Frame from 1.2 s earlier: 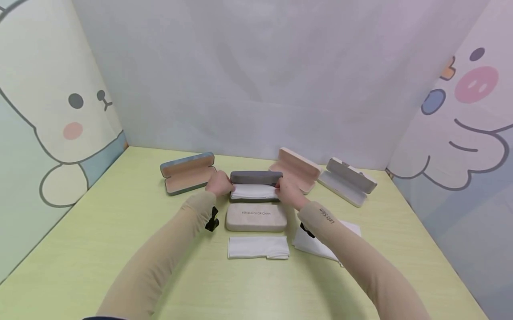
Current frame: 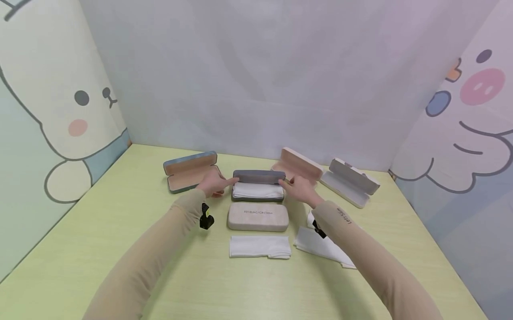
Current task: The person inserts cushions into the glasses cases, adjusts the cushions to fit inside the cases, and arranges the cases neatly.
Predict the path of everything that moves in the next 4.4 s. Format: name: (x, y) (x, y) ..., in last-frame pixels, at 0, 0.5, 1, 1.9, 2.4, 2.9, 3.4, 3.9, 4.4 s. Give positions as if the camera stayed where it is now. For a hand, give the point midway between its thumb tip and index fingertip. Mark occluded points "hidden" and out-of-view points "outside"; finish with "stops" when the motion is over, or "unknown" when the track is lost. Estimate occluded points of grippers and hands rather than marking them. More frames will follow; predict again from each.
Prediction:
left hand: (230, 184) (235, 175) (235, 174) (237, 178) (237, 180) (236, 180) (236, 182) (236, 184) (237, 187)
right hand: (285, 185) (280, 181) (278, 178) (277, 177) (277, 178) (276, 183) (279, 194) stops

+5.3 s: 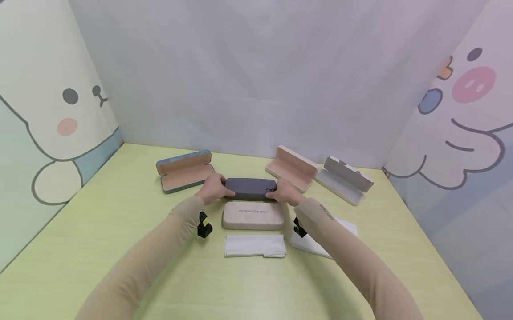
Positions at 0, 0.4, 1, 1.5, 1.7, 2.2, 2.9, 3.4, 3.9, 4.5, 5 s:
dark gray glasses case: (251, 188) (238, 188) (219, 193) (201, 198) (194, 201) (173, 211) (164, 221) (168, 222) (173, 223) stops
left hand: (229, 189) (215, 191) (194, 198) (175, 208) (166, 211) (142, 223) (130, 233) (123, 217) (137, 181) (157, 166) (161, 165)
right hand: (270, 197) (257, 192) (239, 192) (222, 197) (215, 198) (196, 208) (188, 219) (192, 214) (203, 183) (212, 159) (206, 156)

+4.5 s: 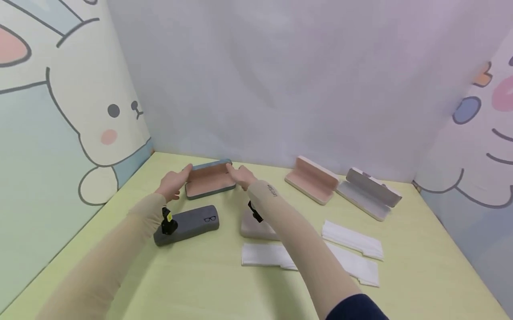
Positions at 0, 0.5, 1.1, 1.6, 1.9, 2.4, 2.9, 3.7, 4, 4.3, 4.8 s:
blue glasses case with tan lining: (210, 179) (209, 180) (215, 181) (227, 181) (234, 182) (247, 185) (257, 186) (265, 188) (268, 189) stops
left hand: (182, 172) (185, 171) (192, 170) (206, 171) (214, 171) (229, 173) (240, 174) (250, 176) (252, 176) (255, 177) (253, 174)
right hand: (232, 167) (227, 164) (234, 165) (248, 167) (257, 168) (270, 172) (282, 175) (292, 178) (295, 177) (296, 178) (299, 178)

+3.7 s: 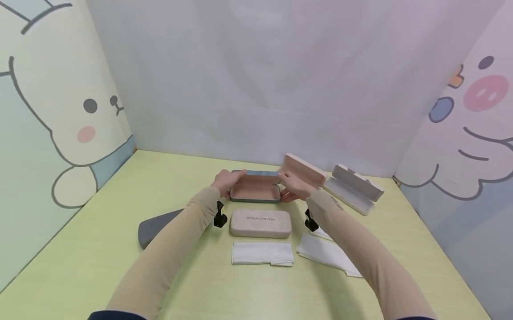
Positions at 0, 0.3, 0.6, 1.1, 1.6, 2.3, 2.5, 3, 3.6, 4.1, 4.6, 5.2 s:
folded white cloth: (262, 253) (262, 253) (262, 253) (262, 253) (262, 253) (262, 253) (262, 253) (262, 253) (264, 251) (264, 251) (265, 247) (264, 233)
left hand: (240, 174) (242, 174) (244, 175) (242, 172) (235, 172) (233, 234) (234, 241) (234, 250) (235, 250) (236, 251) (236, 246) (235, 232)
right hand: (281, 176) (284, 175) (285, 175) (289, 176) (293, 182) (296, 238) (295, 245) (292, 253) (290, 254) (290, 254) (291, 250) (294, 234)

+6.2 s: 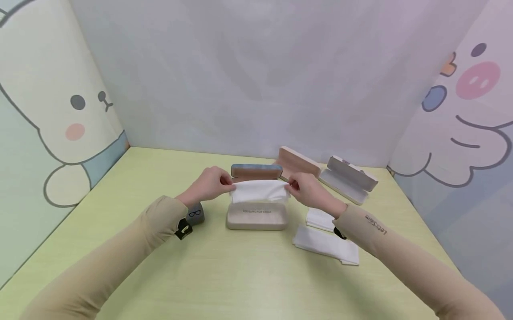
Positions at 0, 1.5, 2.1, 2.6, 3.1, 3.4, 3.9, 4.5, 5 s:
left hand: (232, 190) (232, 183) (230, 183) (231, 184) (230, 183) (230, 182) (230, 179) (228, 173) (231, 169)
right hand: (288, 189) (279, 183) (278, 185) (275, 185) (275, 183) (278, 184) (279, 183) (279, 180) (276, 171)

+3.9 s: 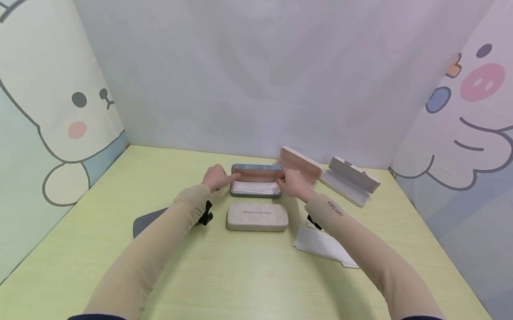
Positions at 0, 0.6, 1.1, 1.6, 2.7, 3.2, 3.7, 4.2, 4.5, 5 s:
left hand: (231, 180) (229, 173) (232, 169) (233, 169) (234, 172) stops
right hand: (280, 184) (280, 180) (278, 172) (282, 173) (281, 174) (276, 175) (276, 179) stops

